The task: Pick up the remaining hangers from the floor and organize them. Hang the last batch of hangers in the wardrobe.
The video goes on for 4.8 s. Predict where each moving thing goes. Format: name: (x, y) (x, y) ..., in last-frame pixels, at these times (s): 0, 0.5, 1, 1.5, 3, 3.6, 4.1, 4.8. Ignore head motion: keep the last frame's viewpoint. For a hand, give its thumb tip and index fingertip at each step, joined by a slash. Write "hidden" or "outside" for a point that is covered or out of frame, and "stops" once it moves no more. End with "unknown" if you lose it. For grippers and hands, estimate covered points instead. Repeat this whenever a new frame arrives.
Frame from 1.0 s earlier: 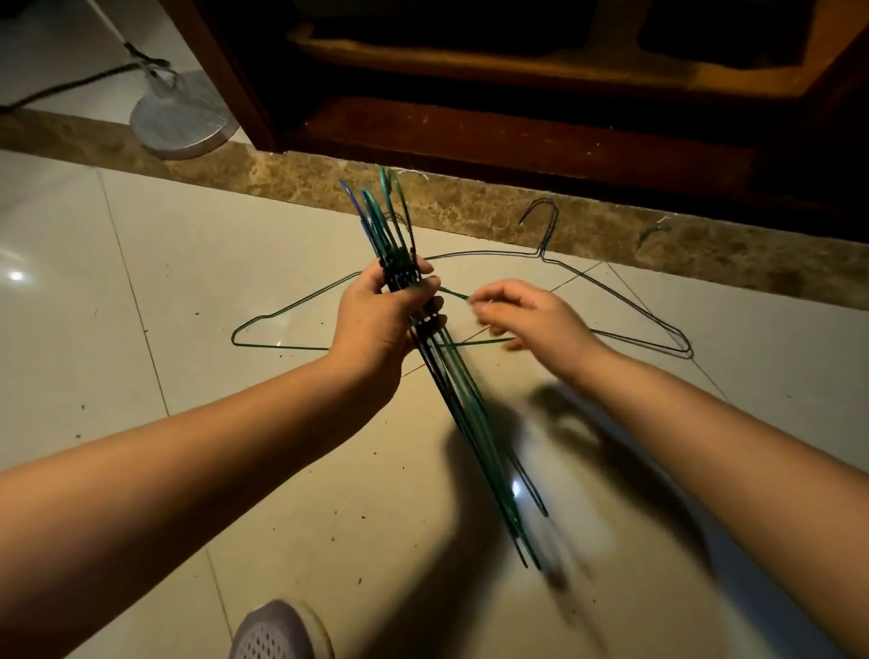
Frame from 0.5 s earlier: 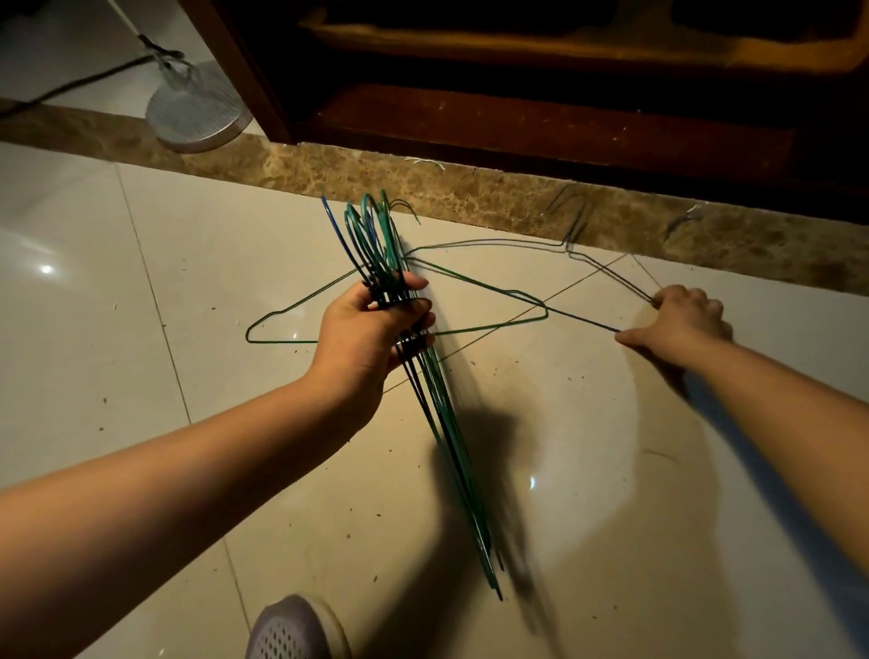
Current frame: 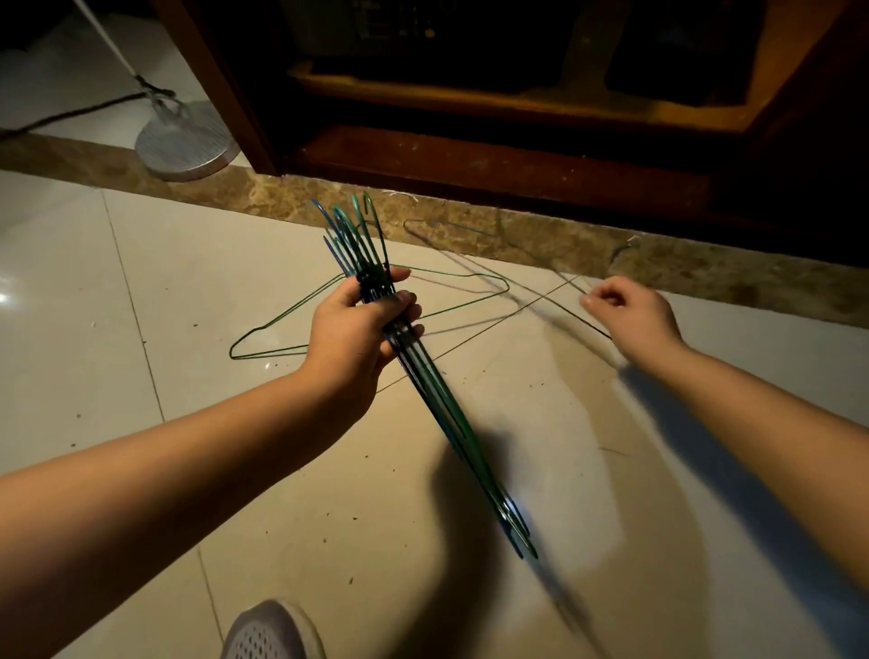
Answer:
bunch of green and blue wire hangers: (410, 353) (393, 337) (297, 337) (212, 381) (368, 383) (485, 347) (548, 327) hidden
dark blue wire hanger: (519, 269) (404, 295) (313, 335) hidden hidden hidden hidden hidden
green wire hanger: (372, 304) (372, 304) (372, 304) (362, 306) (514, 300) (523, 333) hidden hidden
left hand: (408, 295)/(412, 272) (384, 271)/(377, 247) (279, 271)/(265, 250) (206, 317)/(195, 300) (367, 319)/(362, 301) (476, 282)/(477, 268) (537, 256)/(539, 234) unknown
right hand: (579, 294)/(583, 299) (452, 329)/(455, 344) (361, 362)/(360, 374) (387, 344)/(392, 329) (509, 336)/(508, 335) (529, 348)/(528, 344) (572, 317)/(566, 316) unknown

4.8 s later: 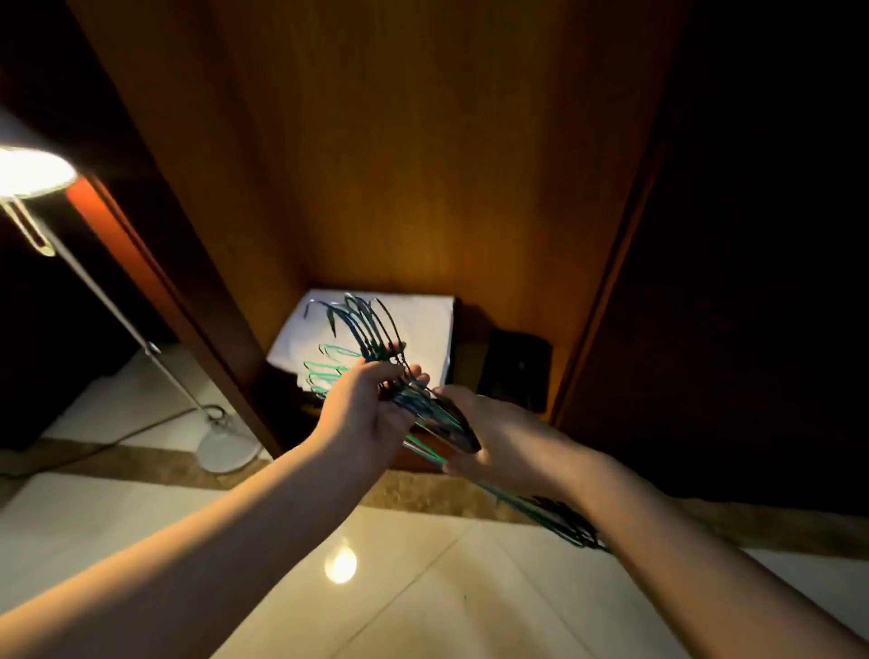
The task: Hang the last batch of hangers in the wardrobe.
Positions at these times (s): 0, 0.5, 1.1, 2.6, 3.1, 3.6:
bunch of green and blue wire hangers: (428, 414) hidden hidden outside outside outside

